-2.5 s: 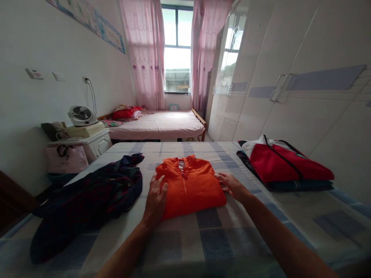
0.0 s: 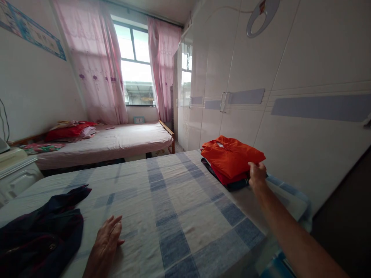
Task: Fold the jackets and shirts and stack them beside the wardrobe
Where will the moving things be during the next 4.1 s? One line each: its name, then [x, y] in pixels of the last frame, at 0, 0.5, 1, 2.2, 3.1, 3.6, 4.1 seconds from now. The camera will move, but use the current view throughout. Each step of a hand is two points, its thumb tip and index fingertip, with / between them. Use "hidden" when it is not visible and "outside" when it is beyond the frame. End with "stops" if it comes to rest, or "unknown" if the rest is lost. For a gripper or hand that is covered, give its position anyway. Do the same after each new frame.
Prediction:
navy, red and green patterned shirt: [41, 236] [41, 236] [41, 236] outside [119, 240] [120, 244] [111, 222]
left hand: [120, 221]/[123, 217] [122, 223]/[123, 219] [126, 225]/[128, 219] outside outside/[56, 262] [36, 270]/[50, 259] outside
right hand: [250, 160]/[253, 155] [209, 161]/[207, 154] [199, 167]/[197, 159] [184, 194]/[182, 188] [181, 196]/[177, 192] [174, 210]/[171, 211] [196, 146]/[193, 145]

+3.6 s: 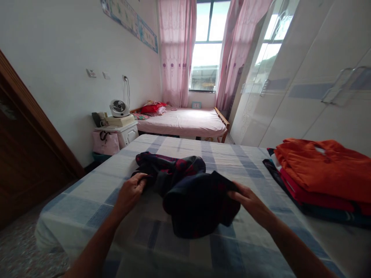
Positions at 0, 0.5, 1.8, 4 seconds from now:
navy, red and green patterned shirt: [184, 192] [187, 173] [196, 198] [193, 167]
left hand: [146, 179]/[149, 178] [133, 134]/[137, 136] [157, 177]/[159, 169] [133, 135]/[134, 131]
right hand: [229, 193]/[224, 191] [275, 141]/[273, 138] [276, 184]/[273, 180] [269, 122]/[267, 120]

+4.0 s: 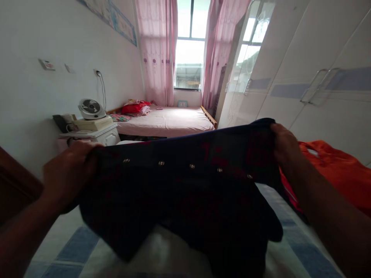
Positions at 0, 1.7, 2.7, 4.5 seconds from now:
navy, red and green patterned shirt: [185, 189] [189, 215] stops
left hand: [97, 153]/[102, 145] [108, 223]/[113, 214] [117, 196]/[119, 191] [108, 196]/[106, 189]
right hand: [267, 126]/[266, 124] [288, 238]/[271, 218] [264, 182]/[258, 177] [239, 174]/[237, 170]

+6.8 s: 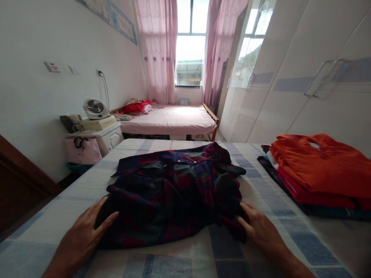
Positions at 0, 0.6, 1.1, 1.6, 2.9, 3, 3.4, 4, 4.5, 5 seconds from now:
navy, red and green patterned shirt: [174, 195] [184, 188] [176, 208] [179, 202] [178, 213] [178, 213] [178, 212] [177, 211] [177, 212] [174, 211]
left hand: [113, 213]/[110, 196] [93, 183]/[99, 175] [107, 195]/[110, 192] [130, 177]/[128, 175] [115, 178]/[113, 176] [118, 176]/[116, 172] [128, 178]/[127, 174] [113, 181]/[117, 181] [120, 177]/[122, 184] [118, 179]/[123, 178]
right hand: [236, 212]/[233, 210] [284, 177]/[271, 169] [275, 183]/[271, 181] [231, 166]/[231, 167] [238, 163]/[234, 162] [235, 162]/[231, 162] [223, 160]/[223, 161] stops

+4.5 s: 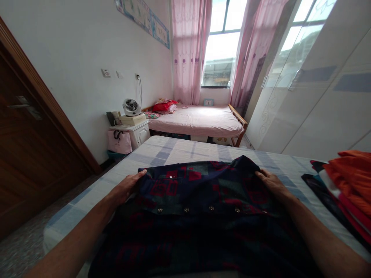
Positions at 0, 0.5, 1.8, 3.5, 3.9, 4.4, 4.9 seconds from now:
navy, red and green patterned shirt: [196, 216] [193, 215] [193, 214] [218, 189] [214, 198] [214, 207] [205, 217]
left hand: [148, 171]/[149, 177] [147, 173]/[150, 172] [137, 181]/[136, 177] [135, 189]/[137, 185] [142, 199]/[143, 179] [118, 218]/[121, 215] [109, 235]/[108, 237]
right hand: [255, 172]/[253, 173] [254, 171]/[251, 174] [262, 180]/[262, 185] [370, 252]/[357, 244] [340, 244]/[328, 235] unknown

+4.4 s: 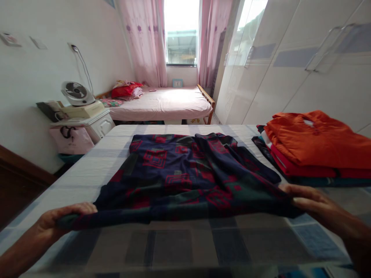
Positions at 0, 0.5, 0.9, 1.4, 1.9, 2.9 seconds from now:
navy, red and green patterned shirt: [188, 179] [181, 189] [184, 188] [180, 195] [175, 205] [184, 186]
left hand: [82, 220]/[87, 216] [76, 239]/[76, 241] [78, 255]/[95, 233] unknown

